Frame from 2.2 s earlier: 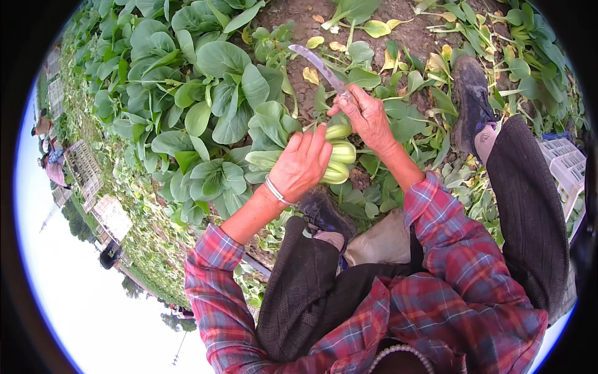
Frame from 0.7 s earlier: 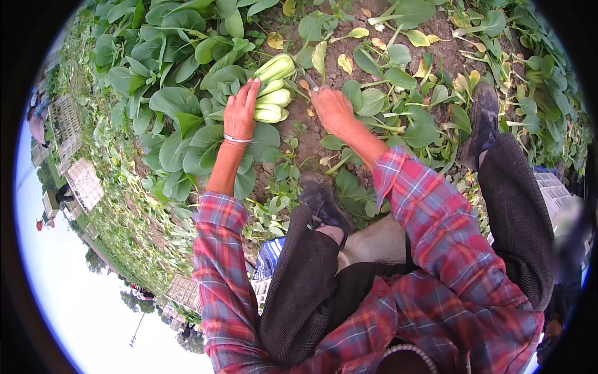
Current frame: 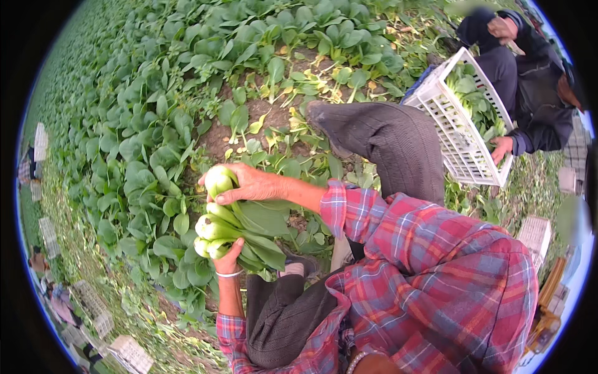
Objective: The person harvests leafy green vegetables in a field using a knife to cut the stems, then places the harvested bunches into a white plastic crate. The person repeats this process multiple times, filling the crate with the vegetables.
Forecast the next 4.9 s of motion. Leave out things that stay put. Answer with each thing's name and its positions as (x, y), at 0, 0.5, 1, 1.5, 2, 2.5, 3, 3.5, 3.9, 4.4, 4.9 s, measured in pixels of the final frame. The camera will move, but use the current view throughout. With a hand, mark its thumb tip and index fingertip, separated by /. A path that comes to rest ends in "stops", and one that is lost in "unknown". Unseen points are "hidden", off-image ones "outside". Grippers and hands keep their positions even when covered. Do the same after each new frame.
bunch of bok choy: (235, 220) (225, 257) (231, 255) (229, 250) (243, 237) (447, 48) (450, 79) (478, 75) (467, 95) (464, 78) (464, 79)
left hand: (239, 243)/(222, 225) (216, 258)/(191, 236) (234, 257)/(206, 236) (236, 254)/(213, 236) (238, 244)/(233, 225) (216, 250)/(206, 230) (224, 241)/(215, 229) (218, 238)/(213, 230) (214, 241)/(210, 236) (214, 245)/(209, 240) (213, 246)/(209, 241)
right hand: (217, 203)/(203, 180) (216, 217)/(212, 207) (231, 235)/(226, 208) (243, 247)/(235, 185) (258, 259)/(243, 207) (458, 50)/(443, 36) (442, 79)/(458, 86) (487, 85)/(487, 72) (482, 101)/(470, 86) (471, 76)/(461, 72) (477, 104)/(475, 91)

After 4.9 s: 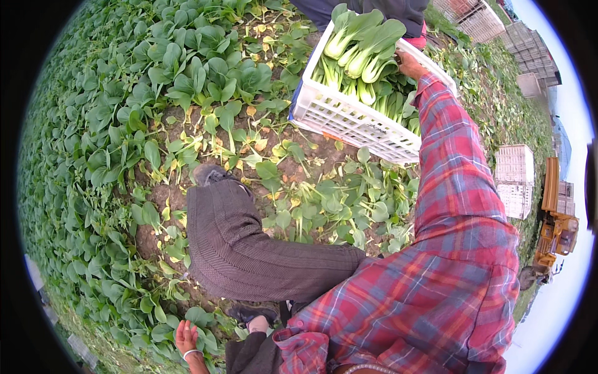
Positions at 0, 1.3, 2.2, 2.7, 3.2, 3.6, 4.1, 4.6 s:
bunch of bok choy: (363, 45) (363, 45) (363, 45) (354, 44) (350, 62) (344, 49) hidden hidden
single bok choy head: hidden (422, 44) (391, 60) hidden hidden hidden hidden hidden
left hand: (185, 327)/(182, 322) (184, 327)/(182, 321) (189, 324)/(186, 317) (189, 323)/(185, 317) (198, 323)/(194, 317) (185, 337)/(179, 330) outside (193, 327)/(189, 328)
right hand: (395, 64)/(387, 49) (424, 61)/(424, 62) (395, 66)/(395, 66) (356, 44)/(348, 30) (339, 64)/(334, 53) (338, 39)/(335, 31) (160, 190)/(155, 182) (195, 274)/(185, 270)

